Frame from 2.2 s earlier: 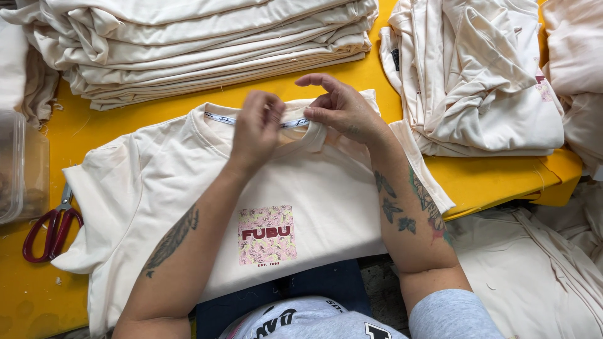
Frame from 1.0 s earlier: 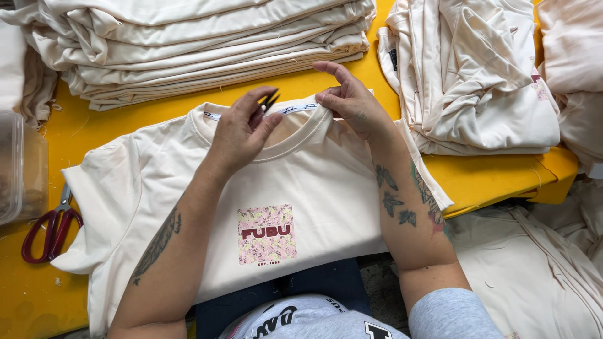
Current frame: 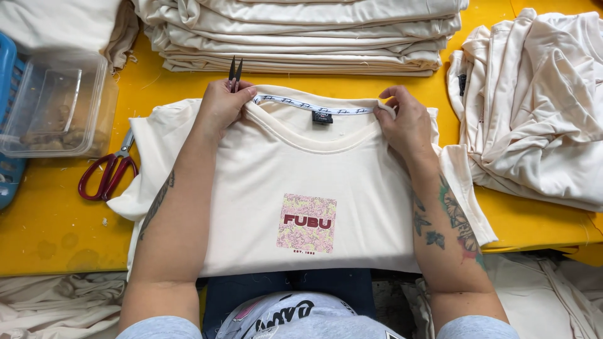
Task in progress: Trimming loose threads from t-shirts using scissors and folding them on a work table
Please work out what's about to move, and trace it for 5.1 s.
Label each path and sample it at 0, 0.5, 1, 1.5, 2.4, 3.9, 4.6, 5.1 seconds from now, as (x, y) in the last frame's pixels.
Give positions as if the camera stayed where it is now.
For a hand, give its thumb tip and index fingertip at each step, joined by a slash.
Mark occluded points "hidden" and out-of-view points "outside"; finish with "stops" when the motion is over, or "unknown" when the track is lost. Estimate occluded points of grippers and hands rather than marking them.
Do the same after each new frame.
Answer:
cream FUBU t-shirt: (301, 184) (298, 187) (285, 187) (278, 192) (291, 180) (284, 184) (289, 187) (290, 187)
pink thread snips with black blades: (234, 75) (236, 73) (165, 60) (257, 101) (387, 159) (324, 165) (319, 168) (265, 182)
left hand: (255, 89)/(253, 85) (259, 88)/(256, 85) (183, 62)/(187, 59) (156, 133)/(147, 125) (378, 157)/(396, 148) (337, 166)/(340, 152) (326, 170)/(332, 157) (263, 188)/(274, 170)
right hand: (377, 112)/(383, 96) (337, 135)/(338, 131) (381, 114)/(381, 116) (245, 137)/(246, 113) (441, 182)/(460, 186) (430, 87)/(430, 94) (334, 186)/(330, 162) (419, 225)/(426, 195)

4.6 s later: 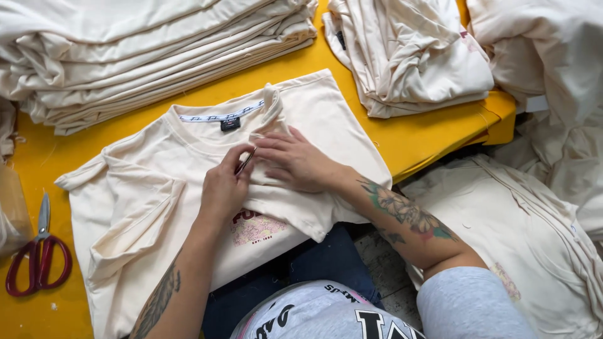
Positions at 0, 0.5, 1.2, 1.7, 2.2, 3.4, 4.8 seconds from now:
cream FUBU t-shirt: (231, 193) (232, 193) (249, 180) (233, 220) (225, 148) (190, 121) (189, 127)
pink thread snips with black blades: (244, 163) (195, 199) (32, 305) stops
left hand: (252, 162)/(252, 149) (200, 204)/(201, 183) (92, 294)/(82, 294) outside outside (81, 253)/(64, 233) (80, 255)/(59, 244)
right hand: (265, 173)/(251, 154) (349, 173)/(344, 145) (387, 187)/(386, 185) unknown

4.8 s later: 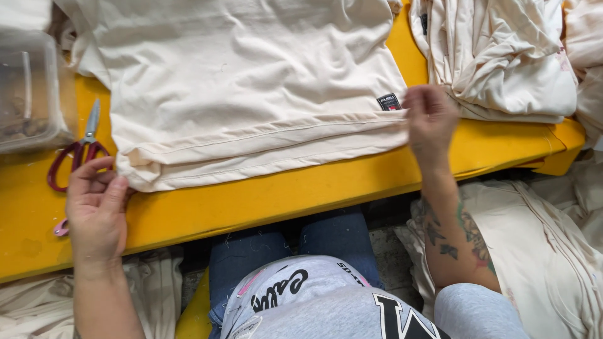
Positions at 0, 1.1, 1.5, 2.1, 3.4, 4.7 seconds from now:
cream FUBU t-shirt: (254, 80) (275, 192) (271, 80) (260, 74) (277, 85) (279, 95)
left hand: (123, 180)/(107, 164) (159, 175)/(160, 162) (135, 38)/(113, 21) (350, 156)/(350, 148) (377, 152)/(375, 146) (382, 142)/(382, 138)
right hand: (410, 93)/(404, 103) (405, 148)/(417, 155) (408, 57)/(412, 21) (403, 130)/(405, 126) (394, 159)/(396, 151) (389, 179)/(390, 161)

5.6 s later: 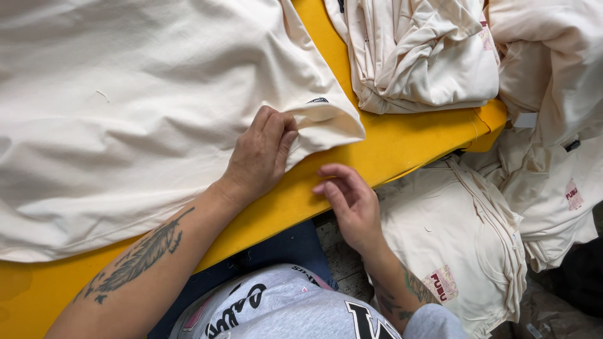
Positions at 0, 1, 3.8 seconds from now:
cream FUBU t-shirt: (155, 113) (144, 110) (144, 153)
left hand: (295, 133)/(293, 132) (287, 121)/(286, 121) outside
right hand: (326, 183)/(322, 163) (305, 140)/(315, 115) (329, 177)/(315, 111)

